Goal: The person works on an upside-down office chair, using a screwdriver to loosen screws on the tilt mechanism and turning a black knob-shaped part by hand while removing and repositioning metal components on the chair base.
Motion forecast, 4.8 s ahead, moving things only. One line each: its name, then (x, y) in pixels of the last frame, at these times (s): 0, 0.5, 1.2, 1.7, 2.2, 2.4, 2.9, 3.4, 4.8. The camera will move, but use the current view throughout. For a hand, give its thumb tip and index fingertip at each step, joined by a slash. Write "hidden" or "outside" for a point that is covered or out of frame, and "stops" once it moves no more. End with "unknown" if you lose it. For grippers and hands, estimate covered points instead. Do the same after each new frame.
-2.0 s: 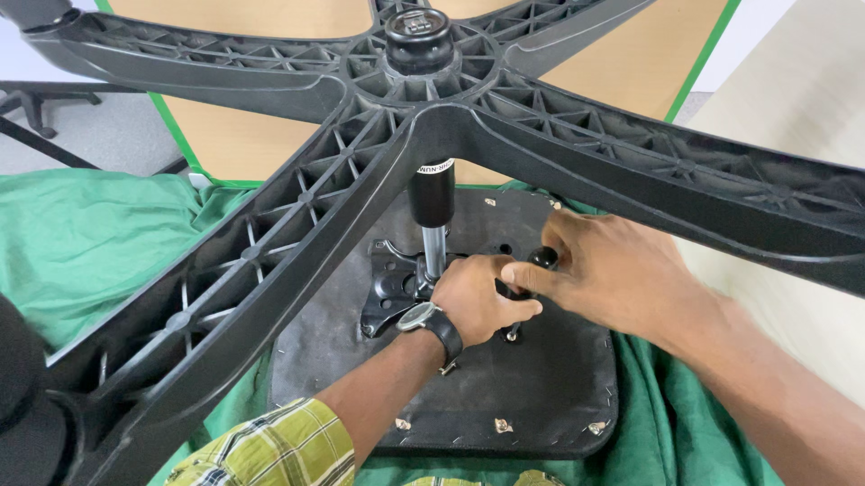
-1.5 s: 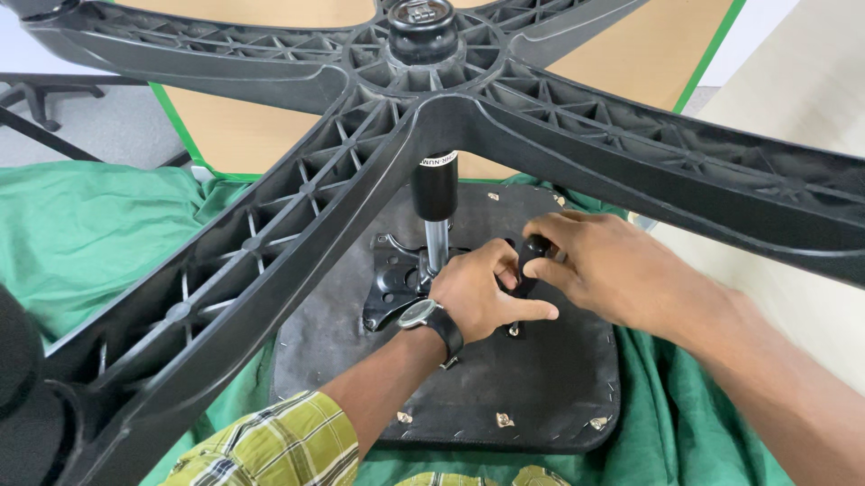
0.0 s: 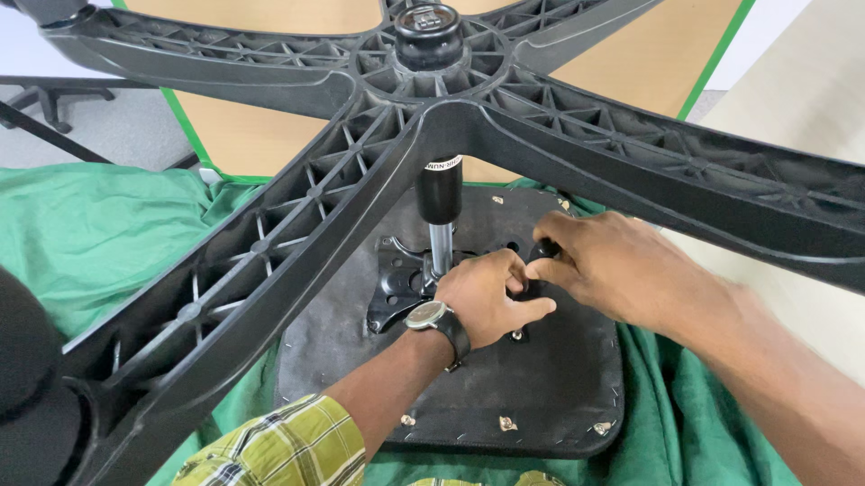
black-handled screwdriver: (534, 274) (536, 276) (538, 280) (536, 274) (540, 294) (535, 290) (540, 288) (535, 285) (523, 277)
left hand: (547, 309)/(519, 283) (536, 304)/(520, 290) (548, 306)/(530, 288) (545, 304)/(519, 289) (540, 318)/(525, 294) (535, 317)/(527, 298) (555, 320)/(522, 296) (544, 312)/(528, 290) (529, 305)/(523, 288)
right hand: (534, 273)/(554, 248) (525, 285)/(519, 227) (526, 266)/(575, 256) (542, 273)/(547, 232) (544, 291)/(578, 279) (557, 304)/(531, 286) (520, 283)/(588, 280) (547, 284)/(532, 254) (524, 278)/(501, 229)

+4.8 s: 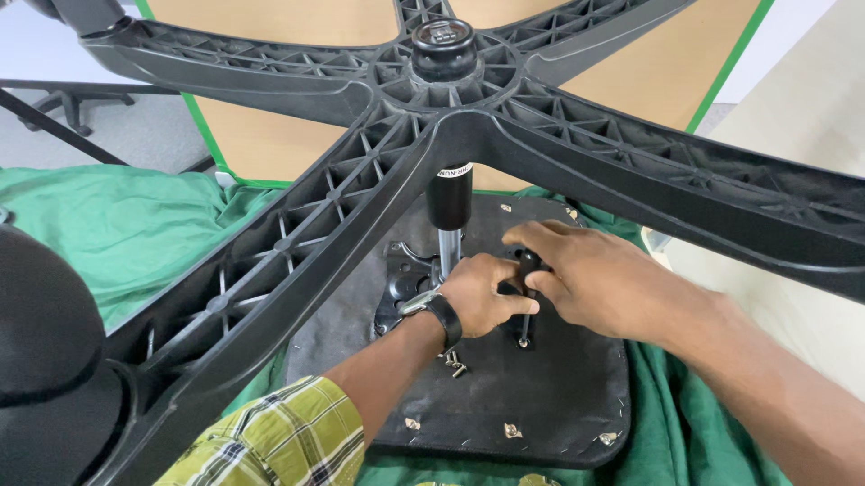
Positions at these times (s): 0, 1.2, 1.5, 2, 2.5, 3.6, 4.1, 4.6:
black-handled screwdriver: (528, 281) (531, 276) (534, 272) (535, 271) (539, 282) (537, 279) (528, 298) (529, 292)
right hand: (529, 281)/(507, 233) (520, 262)/(555, 254) (511, 259)/(568, 258) (523, 248)/(574, 262) (543, 295)/(531, 266) (533, 281)/(564, 264) (525, 274)/(557, 269) (521, 272)/(556, 269)

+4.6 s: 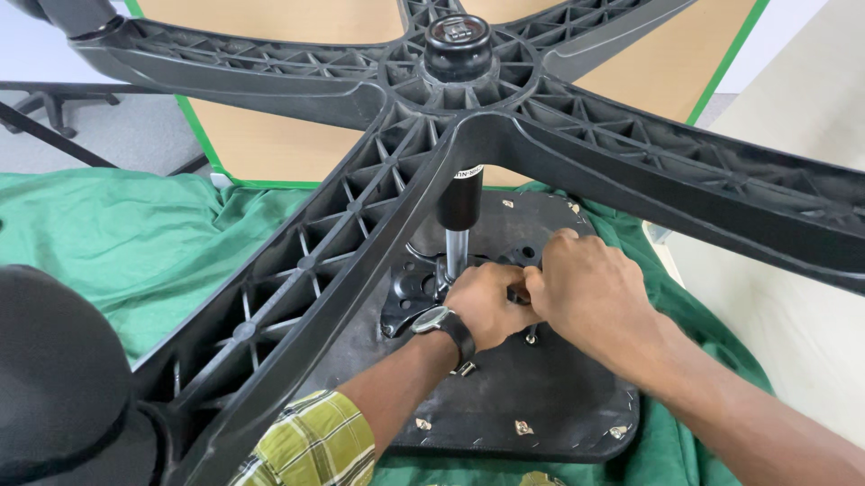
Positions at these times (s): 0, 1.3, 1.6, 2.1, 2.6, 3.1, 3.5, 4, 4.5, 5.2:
black-handled screwdriver: (538, 293) (551, 275) (544, 289) (542, 285) (555, 286) (541, 275) (544, 273) (542, 272) (540, 280) (575, 291)
left hand: (547, 311)/(537, 293) (546, 308)/(538, 301) (533, 306)/(527, 299) (531, 304)/(522, 297) (534, 291)/(547, 295) (555, 312)/(531, 300) (547, 296)/(527, 300) (526, 299)/(531, 295) (536, 311)/(535, 300) (487, 357)/(485, 336)
right hand: (529, 272)/(564, 269) (540, 278)/(575, 252) (526, 278)/(564, 265) (523, 268)/(571, 269) (549, 299)/(545, 263) (540, 289)/(542, 256) (538, 277)/(551, 245) (533, 271)/(567, 266) (530, 284)/(566, 270) (567, 304)/(602, 267)

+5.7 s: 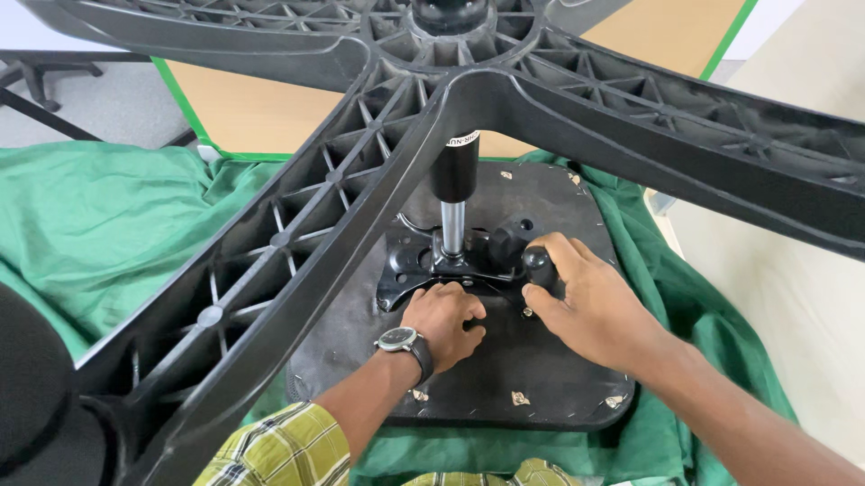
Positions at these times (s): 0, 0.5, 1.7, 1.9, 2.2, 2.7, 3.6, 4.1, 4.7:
black-handled screwdriver: (538, 274) (505, 300) (505, 323) (499, 321) (493, 316) (488, 310) (497, 312) (488, 297) (463, 280)
silver screw: hidden hidden (443, 331) (443, 331) (443, 331) (446, 330) (473, 312) (470, 300) (449, 290)
left hand: (479, 332)/(475, 319) (482, 363)/(471, 319) (449, 364)/(451, 307) (444, 348)/(450, 314) (454, 345)/(458, 322) (464, 342)/(463, 324) (464, 311)/(469, 308) (457, 314)/(451, 290) (419, 324)/(389, 300)
right hand: (530, 293)/(534, 256) (496, 312)/(503, 277) (500, 338)/(506, 304) (495, 335)/(503, 307) (485, 328)/(498, 303) (476, 321)/(481, 303) (479, 315)/(482, 296) (468, 304)/(475, 283) (450, 293)/(459, 267)

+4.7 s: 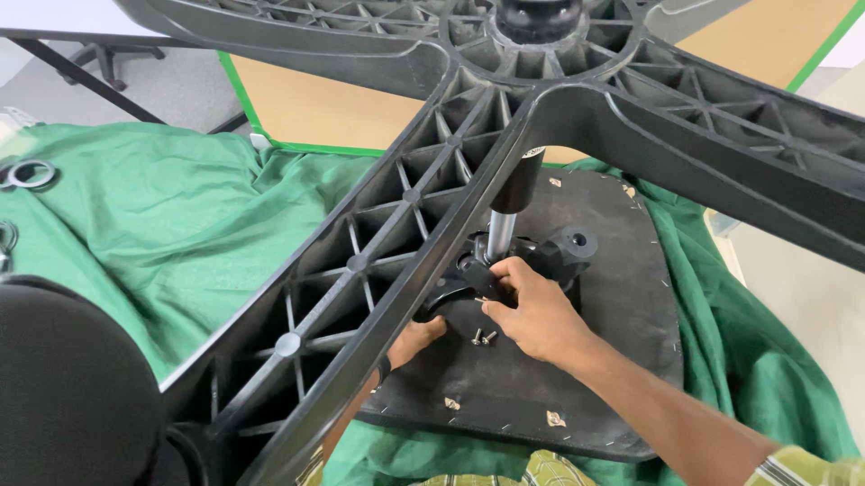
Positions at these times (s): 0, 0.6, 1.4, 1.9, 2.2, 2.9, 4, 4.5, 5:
black-handled screwdriver: (499, 292) (484, 285) (481, 286) (481, 289) (475, 295) (466, 311) (507, 289) (561, 298) (576, 258)
silver screw: (481, 300) (466, 294) (467, 296) (467, 302) (451, 323) hidden hidden hidden hidden
left hand: (448, 332)/(417, 305) (448, 329)/(428, 312) (437, 345)/(403, 335) (435, 325)/(428, 310) (437, 325)/(429, 317) (453, 338)/(453, 328) (487, 329)/(476, 312) (507, 282)/(480, 250) (549, 223)/(487, 174)
right hand: (484, 305)/(494, 278) (468, 299)/(474, 277) (469, 304)/(478, 277) (470, 308)/(479, 280) (466, 311)/(471, 286) (457, 322)/(459, 300) (498, 303)/(501, 286) (537, 291)/(546, 263) (543, 249)/(531, 204)

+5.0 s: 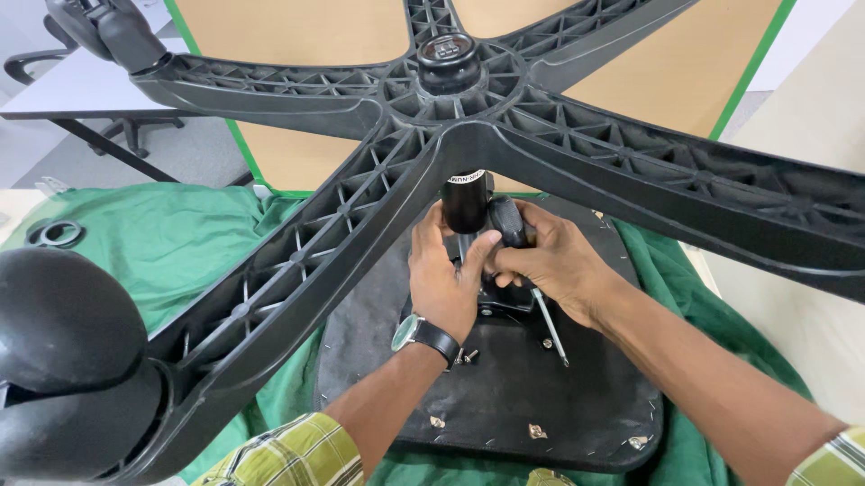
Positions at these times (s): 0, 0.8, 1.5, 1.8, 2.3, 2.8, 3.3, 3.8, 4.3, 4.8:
black-handled screwdriver: (524, 267) (531, 264) (532, 282) (496, 316) (466, 322) (439, 323) (434, 320) (429, 318) (434, 308) (453, 307)
silver screw: hidden hidden hidden (474, 322) (452, 333) (428, 341) (424, 341) (422, 339) (426, 341) (417, 340)
black five-legged chair base: (449, 92) (461, 93) (467, 100) (468, 111) stops
left hand: (495, 238)/(442, 200) (488, 231)/(466, 202) (480, 256)/(452, 229) (434, 321)/(429, 314) (424, 375)/(400, 330) (423, 364)/(407, 336) (422, 347)/(416, 337) (420, 345)/(417, 333) stops
right hand: (492, 260)/(485, 223) (493, 271)/(484, 207) (494, 281)/(501, 264) (472, 338)/(475, 330) (447, 340)/(451, 338) (427, 340)/(429, 336) (424, 340)/(432, 329) (424, 341)/(431, 333) (425, 323)/(439, 325) (431, 318)/(438, 307)

